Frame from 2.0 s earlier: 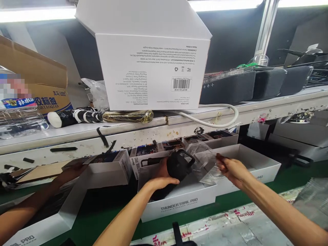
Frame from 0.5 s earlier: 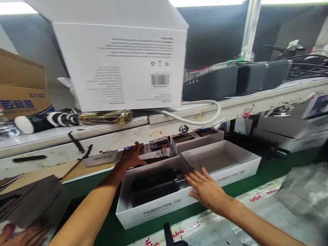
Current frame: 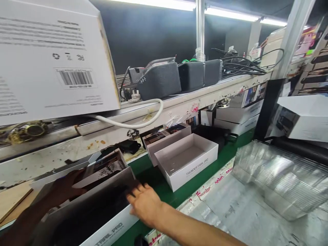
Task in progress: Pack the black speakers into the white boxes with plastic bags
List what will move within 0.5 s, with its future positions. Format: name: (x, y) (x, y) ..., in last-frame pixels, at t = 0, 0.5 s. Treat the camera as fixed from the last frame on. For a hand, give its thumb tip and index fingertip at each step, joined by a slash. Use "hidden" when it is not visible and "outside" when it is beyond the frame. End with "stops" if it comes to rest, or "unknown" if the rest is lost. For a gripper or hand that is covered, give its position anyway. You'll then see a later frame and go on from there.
right hand: (127, 216)/(126, 197) (181, 177)/(180, 170)

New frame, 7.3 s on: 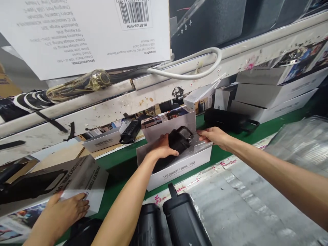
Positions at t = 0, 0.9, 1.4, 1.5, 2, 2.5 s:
white box tray: (174, 164) hidden hidden hidden (132, 164) (123, 164)
printed box lid: (168, 124) (157, 126) (140, 132) (135, 134) (113, 142) (113, 142)
black speaker: (174, 146) (125, 169) (125, 169) (125, 169) (126, 164) (118, 167)
clear plastic insert: (199, 139) (150, 156) (150, 156) (150, 156) hidden hidden
printed box lid: hidden hidden hidden hidden (276, 66) (283, 61)
right hand: (196, 131)/(198, 134) (178, 123)/(181, 124) unknown

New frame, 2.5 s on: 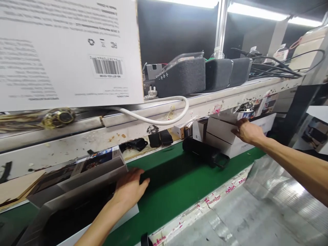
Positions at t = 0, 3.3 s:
white box tray: (79, 215) outside
white box tray: (243, 123) (160, 206)
printed box lid: (246, 107) (127, 164)
black speaker: (203, 152) (206, 164)
left hand: (146, 178)/(144, 173) (159, 153)/(160, 147)
right hand: (232, 128)/(235, 127) (204, 160)/(197, 153)

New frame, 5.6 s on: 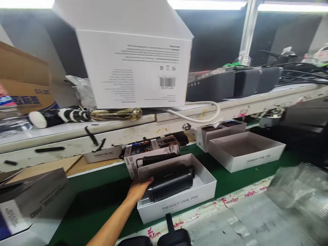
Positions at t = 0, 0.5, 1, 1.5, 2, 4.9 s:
black speaker: (170, 183) (165, 185) (165, 181) (160, 175) (166, 176) (36, 219)
white box tray: (247, 151) (247, 151) (247, 151) (247, 151) (247, 151) (190, 177)
left hand: (152, 176)/(147, 174) (151, 178)/(145, 170) (178, 193)/(172, 165) (168, 181)/(161, 157) (172, 184)/(168, 161) (180, 177)/(162, 166)

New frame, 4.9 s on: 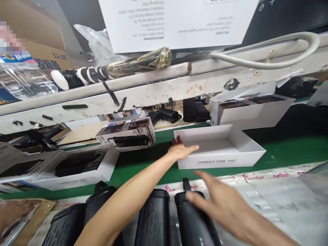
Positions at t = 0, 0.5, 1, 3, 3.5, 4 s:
white box tray: (219, 148) (219, 150) (203, 153) (207, 150) stops
black speaker: (196, 220) (211, 176) (220, 148) (196, 142) (194, 136) (189, 137)
clear plastic insert: hidden hidden hidden (232, 125) (229, 128) (216, 130)
left hand: (199, 149)/(178, 138) (190, 153)/(177, 139) (189, 155)/(174, 142) (196, 153)/(189, 134) (187, 146)/(184, 131) (183, 147)/(182, 130)

